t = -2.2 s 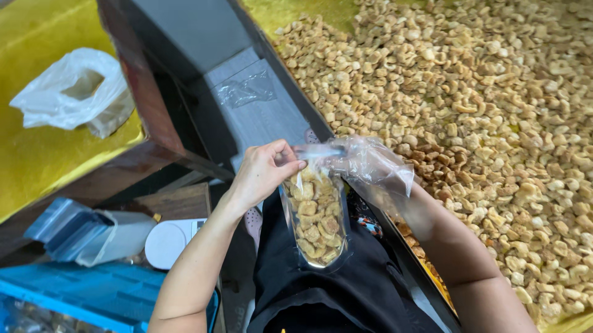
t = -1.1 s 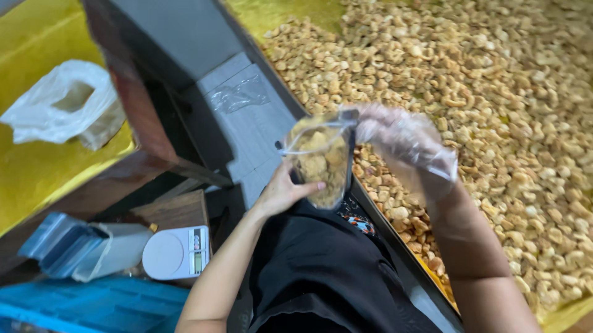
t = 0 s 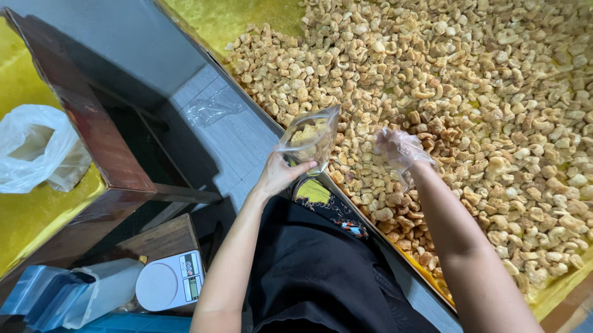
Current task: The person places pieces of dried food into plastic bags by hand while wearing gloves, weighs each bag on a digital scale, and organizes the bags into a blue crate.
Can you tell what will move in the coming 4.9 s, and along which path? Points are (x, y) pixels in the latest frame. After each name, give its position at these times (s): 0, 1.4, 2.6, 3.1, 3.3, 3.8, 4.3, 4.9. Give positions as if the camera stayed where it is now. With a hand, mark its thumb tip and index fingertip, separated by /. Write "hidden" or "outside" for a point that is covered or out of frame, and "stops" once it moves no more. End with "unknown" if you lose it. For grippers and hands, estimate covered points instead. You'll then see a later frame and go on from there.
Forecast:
clear zip pouch filled with dried food: (310, 141) (310, 145) (292, 237) (264, 294) (266, 285) (271, 266) (269, 261) (258, 268)
left hand: (315, 165)/(306, 139) (317, 168)/(311, 146) (281, 257)/(245, 174) (256, 259)/(245, 258) (248, 263)/(246, 259) (244, 232)/(237, 205) (250, 210)/(249, 201) (207, 259)/(200, 260)
right hand: (379, 138)/(381, 149) (326, 129)/(325, 107) (308, 197)/(295, 173) (285, 243)/(258, 229) (268, 236)/(256, 212) (270, 209)/(261, 203) (265, 195)/(265, 191) (245, 205)/(246, 200)

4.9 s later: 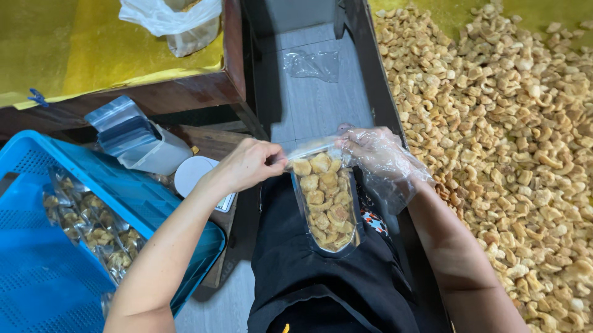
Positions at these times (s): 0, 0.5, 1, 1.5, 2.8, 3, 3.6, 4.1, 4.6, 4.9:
clear zip pouch filled with dried food: (324, 196) (274, 209) (8, 255) outside (43, 249) (50, 240) (50, 240) (50, 240) hidden hidden
clear zip pouch with silver back: hidden hidden hidden hidden hidden hidden (153, 149) (148, 165) (173, 93) (308, 64)
left hand: (285, 165)/(275, 164) (259, 177)/(270, 164) (28, 218)/(39, 188) (9, 301)/outside (50, 205)/(77, 207) (106, 149)/(116, 153) (147, 152)/(156, 158) (147, 160)/(145, 168) (173, 104)/(165, 93) (311, 86)/(311, 84)
right hand: (339, 144)/(337, 143) (275, 154)/(274, 156) (50, 181)/(40, 175) (11, 282)/outside (91, 183)/(85, 177) (136, 140)/(134, 133) (180, 127)/(178, 122) (194, 123)/(192, 116) (286, 99)/(283, 85) (406, 118)/(401, 103)

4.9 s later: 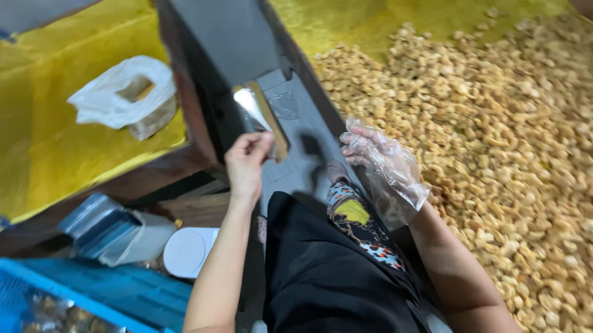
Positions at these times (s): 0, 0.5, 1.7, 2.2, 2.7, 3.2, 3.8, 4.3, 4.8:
clear zip pouch with silver back: (259, 120) (410, 121) (455, 129) (456, 132) (438, 159) (441, 164) (443, 157) (447, 146) (443, 107)
left hand: (267, 138)/(267, 136) (410, 159)/(405, 155) (416, 158)/(430, 126) (407, 163)/(423, 130) (399, 133)/(396, 124) (393, 139)/(387, 141) (396, 134)/(395, 137) (399, 125)/(394, 117) (421, 120)/(423, 119)
right hand: (357, 145)/(350, 131) (436, 164)/(428, 154) (443, 152)/(437, 151) (442, 150)/(449, 139) (484, 174)/(478, 169) (496, 179)/(485, 174) (497, 175)/(487, 168) (475, 161)/(466, 163) (467, 98)/(445, 95)

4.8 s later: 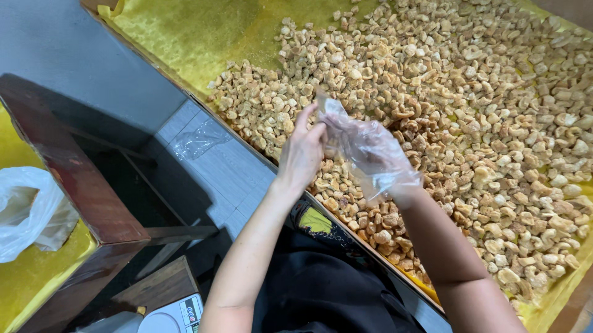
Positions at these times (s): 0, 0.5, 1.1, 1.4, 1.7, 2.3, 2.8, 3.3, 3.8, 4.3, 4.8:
clear zip pouch with silver back: (334, 125) (264, 119) (267, 122) (295, 131) (318, 133) (332, 137) (329, 133) (329, 133) (329, 135) (324, 141) (298, 133)
handful of dried food pieces: hidden hidden hidden (333, 142) (364, 123) (350, 120) (340, 117) (351, 113) (329, 137) hidden hidden
left hand: (322, 139)/(324, 136) (248, 135)/(253, 93) (256, 139)/(258, 101) (285, 142)/(286, 112) (311, 145)/(308, 118) (337, 150)/(328, 119) (335, 150)/(330, 124) (331, 151)/(332, 121) (329, 152)/(324, 116) (313, 155)/(309, 118) (285, 138)/(276, 102)
right hand: (345, 121)/(328, 116) (274, 159)/(275, 129) (314, 171)/(304, 147) (328, 169)/(318, 151) (372, 99)/(359, 93) (370, 81)/(350, 82) (353, 82)/(353, 77) (367, 69)/(366, 68) (344, 77)/(338, 68) (352, 157)/(359, 129) (337, 184)/(341, 148)

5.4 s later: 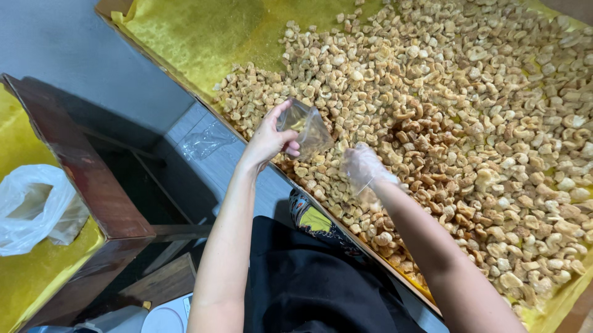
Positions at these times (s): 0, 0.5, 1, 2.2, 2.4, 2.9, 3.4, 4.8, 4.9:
clear zip pouch with silver back: (305, 129) (327, 129) (329, 132) (293, 130) (301, 132) (326, 138) (325, 142) (310, 133) (314, 135)
left hand: (296, 136)/(289, 101) (321, 143)/(318, 111) (329, 141)/(327, 119) (283, 143)/(280, 107) (291, 147)/(290, 111) (320, 151)/(322, 119) (314, 142)/(316, 112) (299, 146)/(302, 111) (301, 149)/(305, 114)
right hand: (352, 169)/(348, 160) (355, 104)/(341, 93) (319, 109)/(317, 98) (335, 149)/(330, 132) (338, 160)/(334, 153) (324, 115)/(313, 106) (332, 126)/(319, 122) (354, 176)/(351, 175) (358, 161)/(355, 160)

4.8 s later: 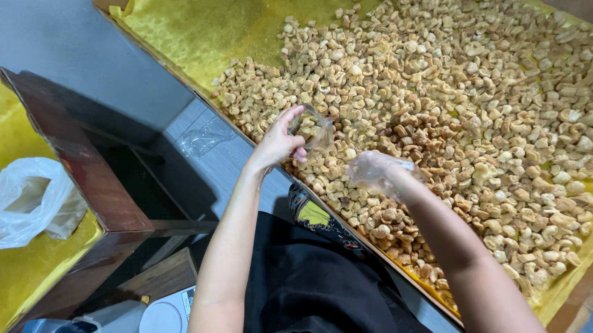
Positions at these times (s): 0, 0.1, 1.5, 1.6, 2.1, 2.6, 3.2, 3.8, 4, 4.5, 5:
clear zip pouch with silver back: (312, 129) (316, 131) (319, 131) (319, 130) (327, 144) (329, 137) (266, 157) outside outside outside outside
left hand: (301, 142)/(304, 108) (304, 144)/(307, 110) (303, 142)/(314, 108) (304, 143)/(318, 113) (312, 149)/(322, 121) (312, 139)/(321, 114) (239, 175)/(247, 143) outside outside outside outside
right hand: (356, 172)/(352, 172) (360, 157)/(356, 156) (368, 158)/(365, 161) (373, 151)/(368, 152) (328, 125)/(323, 115) (362, 115)/(357, 102) (350, 150)/(348, 136) (245, 184)/(233, 182) (219, 217)/(210, 217) (214, 226)/(206, 223) (207, 218)/(205, 219)

